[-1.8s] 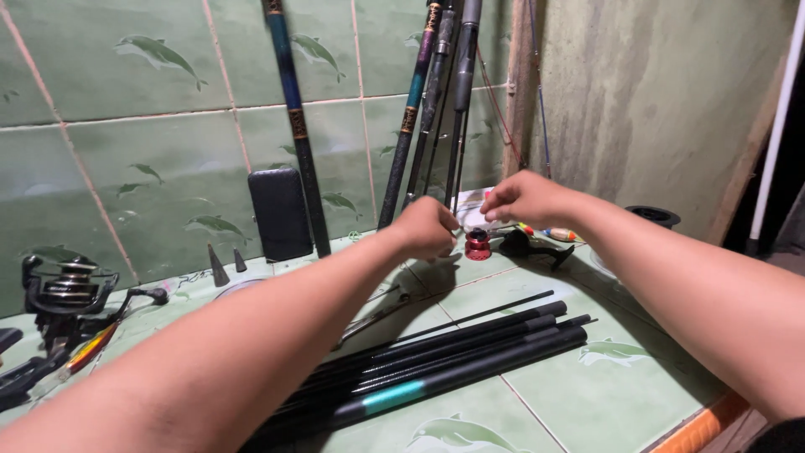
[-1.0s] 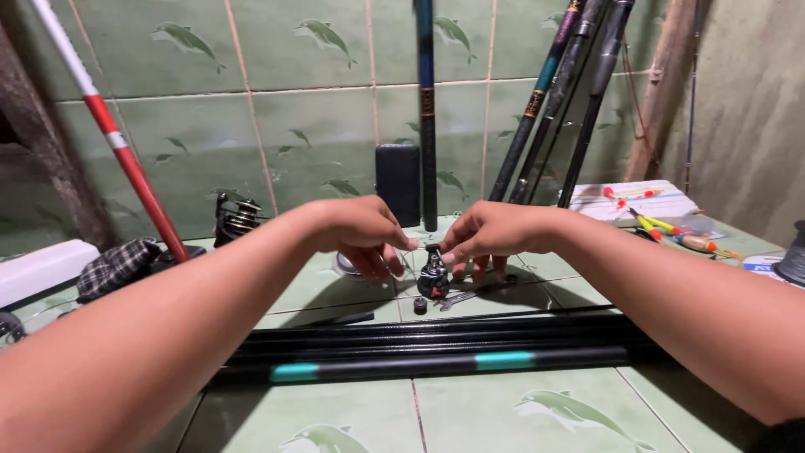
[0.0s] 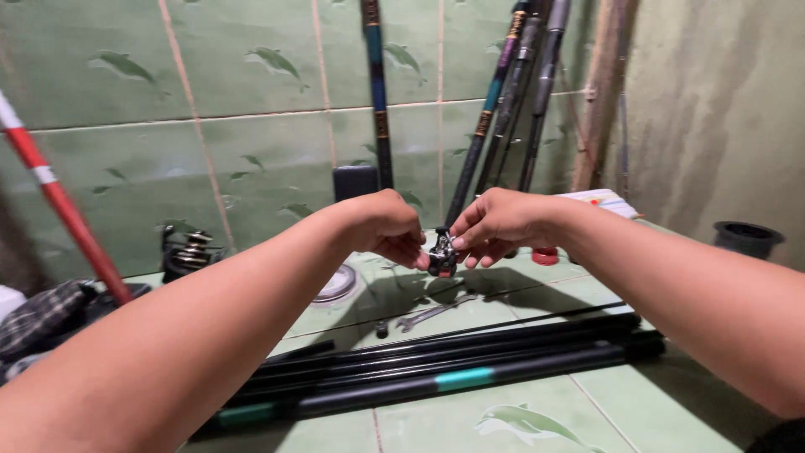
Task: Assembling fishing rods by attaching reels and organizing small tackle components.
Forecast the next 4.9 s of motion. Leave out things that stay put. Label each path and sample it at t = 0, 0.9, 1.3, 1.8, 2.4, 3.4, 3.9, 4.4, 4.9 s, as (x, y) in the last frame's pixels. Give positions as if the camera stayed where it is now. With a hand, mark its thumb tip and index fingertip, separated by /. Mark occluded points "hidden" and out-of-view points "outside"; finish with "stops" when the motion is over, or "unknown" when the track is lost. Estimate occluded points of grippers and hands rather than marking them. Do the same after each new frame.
small black reel with red accent: (441, 255) (600, 255) (585, 260) stops
small black cap: (381, 330) (381, 330) (381, 330) (375, 333) hidden hidden (254, 295) stops
left hand: (419, 238)/(420, 247) (536, 237)/(528, 237) (408, 254)/(408, 255) (366, 341)/(362, 333) (304, 275)/(296, 279) (352, 293)/(353, 290) (407, 318)/(406, 317) (396, 305)/(397, 306) (395, 290)/(395, 291)
right hand: (459, 248)/(454, 244) (626, 232)/(623, 232) (496, 259)/(489, 255) (442, 323)/(437, 314) (456, 290)/(445, 282) (463, 270)/(458, 266) (483, 305)/(482, 296) (458, 285)/(456, 281) (462, 290)/(454, 285)

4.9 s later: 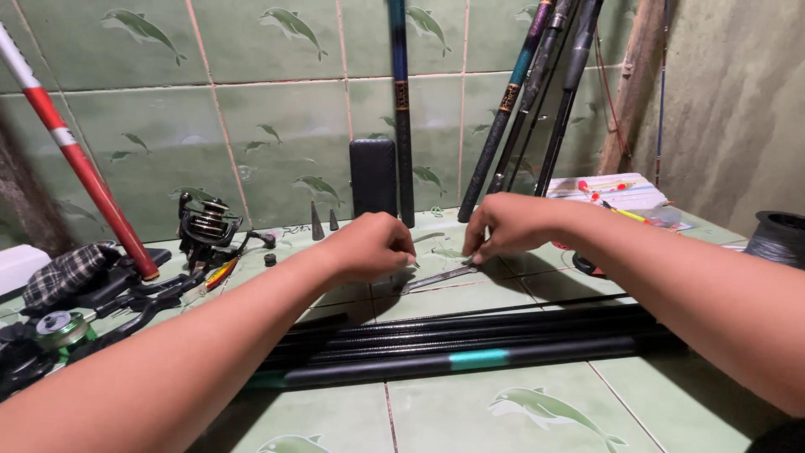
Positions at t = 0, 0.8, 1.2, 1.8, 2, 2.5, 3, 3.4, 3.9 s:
small silver wrench: (439, 277) (439, 277) (439, 277) (439, 277) (439, 277) (427, 288) (389, 223) (404, 210) (474, 232)
thin metal pin: (443, 271) (454, 269) (538, 189) hidden hidden hidden hidden hidden hidden
left hand: (409, 261)/(410, 262) (430, 278)/(427, 277) (500, 204)/(494, 211) (519, 240)/(516, 241) (448, 242)/(450, 240) (406, 293)/(405, 290) (364, 231)/(358, 231) (376, 220)/(380, 207) (402, 244)/(408, 238)
right hand: (478, 264)/(470, 259) (477, 267)/(482, 265) (580, 192)/(593, 197) (653, 228)/(661, 236) (563, 215)/(561, 218) (449, 292)/(454, 285) (413, 226)/(416, 219) (436, 215)/(440, 221) (490, 235)/(506, 225)

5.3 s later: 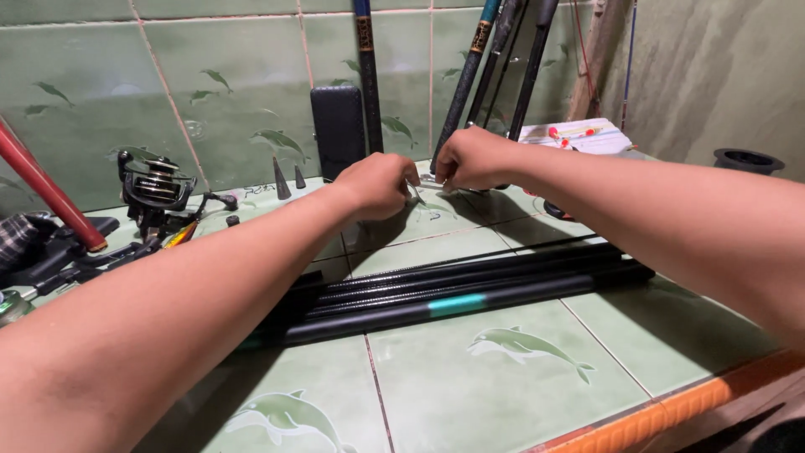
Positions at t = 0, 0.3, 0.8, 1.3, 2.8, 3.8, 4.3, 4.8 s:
small metal nippers: (421, 190) (436, 189) (429, 193) hidden (402, 198) (402, 198) (402, 198) hidden
short black rod piece: (308, 278) (308, 278) (308, 278) (308, 278) (308, 278) (294, 287) (312, 252) (304, 211)
left hand: (404, 194)/(415, 190) (411, 197)/(419, 193) (402, 196)/(405, 197) (351, 228)/(361, 225) (354, 190)/(349, 192) (284, 288)/(279, 292) (288, 254)/(287, 259) (282, 220)/(282, 208)
right hand: (445, 191)/(440, 183) (462, 187)/(458, 184) (455, 192)/(455, 188) (389, 233)/(387, 228) (428, 174)/(426, 169) (316, 295)/(316, 282) (337, 251)/(342, 243) (346, 204)/(347, 230)

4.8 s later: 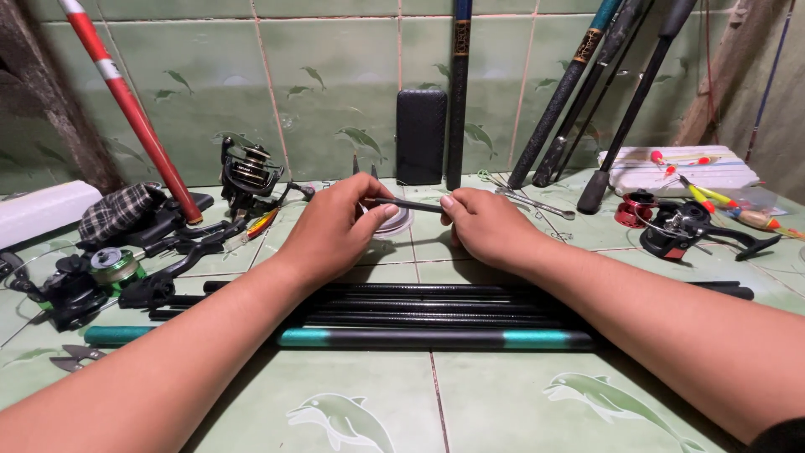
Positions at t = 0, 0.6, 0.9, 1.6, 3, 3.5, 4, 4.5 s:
short black rod piece: (410, 205) (412, 201) (430, 193) (432, 192) hidden hidden hidden (295, 194)
left hand: (389, 211)/(389, 199) (371, 210)/(376, 202) (384, 261)/(390, 245) (380, 217)/(383, 225) (304, 203)/(309, 197) (358, 224)/(361, 217) (347, 218)/(348, 215) (372, 253)/(368, 254)
right hand: (448, 203)/(443, 228) (454, 196)/(448, 213) (473, 182)/(459, 196) (473, 177)/(460, 192) (354, 180)/(350, 183) (444, 220)/(438, 219) (435, 239)/(428, 234) (413, 255)/(407, 249)

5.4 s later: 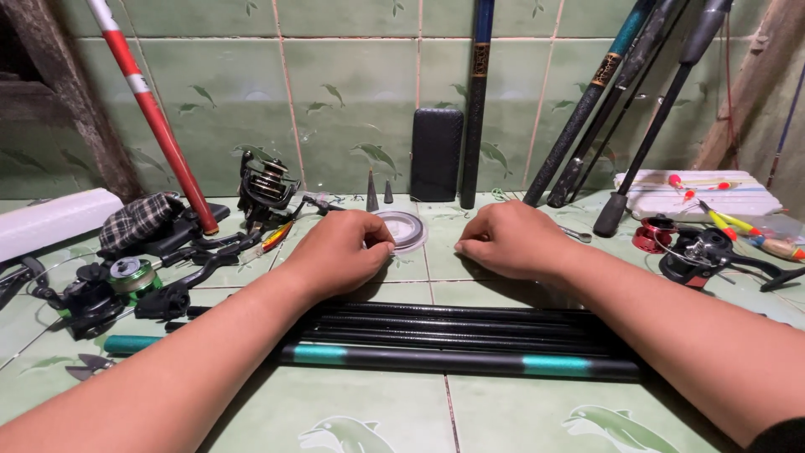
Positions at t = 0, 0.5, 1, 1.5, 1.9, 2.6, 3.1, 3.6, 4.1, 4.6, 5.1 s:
bundle of black and teal rod sections: (447, 338) (447, 338) (449, 345) (453, 327) (446, 317) (451, 308) stops
small clear plastic bag: hidden hidden hidden hidden hidden (309, 203) (289, 195) (316, 169) (317, 178) (297, 168) (398, 193)
left hand: (382, 250)/(385, 254) (393, 248)/(391, 252) (443, 348)/(422, 301) (479, 360)/(459, 303) (465, 314)/(442, 275) (286, 225)/(293, 231) (265, 224)/(284, 224) (288, 210)/(291, 207) (312, 197)/(313, 207) (297, 191)/(293, 198) (383, 204)/(388, 197)
right hand: (468, 250)/(465, 254) (506, 180)/(502, 178) (549, 160)/(547, 160) (541, 177)/(537, 175) (468, 203)/(463, 202) (323, 200)/(310, 202) (306, 203)/(295, 210) (330, 166)/(320, 158) (339, 184)/(326, 170) (349, 175)/(336, 165) (415, 189)/(413, 168)

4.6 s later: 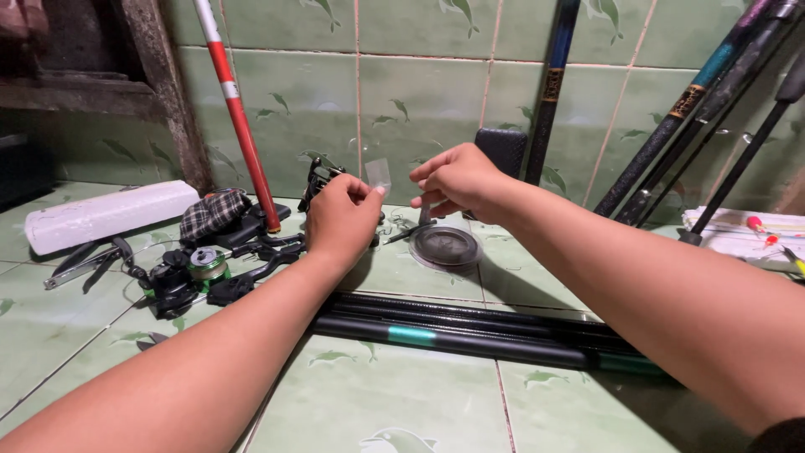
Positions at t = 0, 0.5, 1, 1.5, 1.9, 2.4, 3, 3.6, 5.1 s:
small clear plastic bag: (377, 174) (473, 206) (510, 210) (513, 212) (513, 217) (512, 210) (504, 218) (511, 225) (514, 215)
left hand: (375, 196)/(369, 201) (458, 215)/(462, 209) (494, 208)/(495, 203) (505, 218)/(501, 216) (506, 216)/(509, 221) (508, 214)/(507, 215) (502, 209)/(500, 213) (517, 226)/(503, 227) (495, 210)/(502, 211)
right hand: (425, 184)/(412, 174) (492, 203)/(489, 183) (533, 213)/(527, 217) (534, 215)/(529, 221) (533, 220)/(529, 222) (529, 221)/(525, 228) (530, 224)/(523, 240) (541, 212)/(532, 216) (526, 224)/(529, 223)

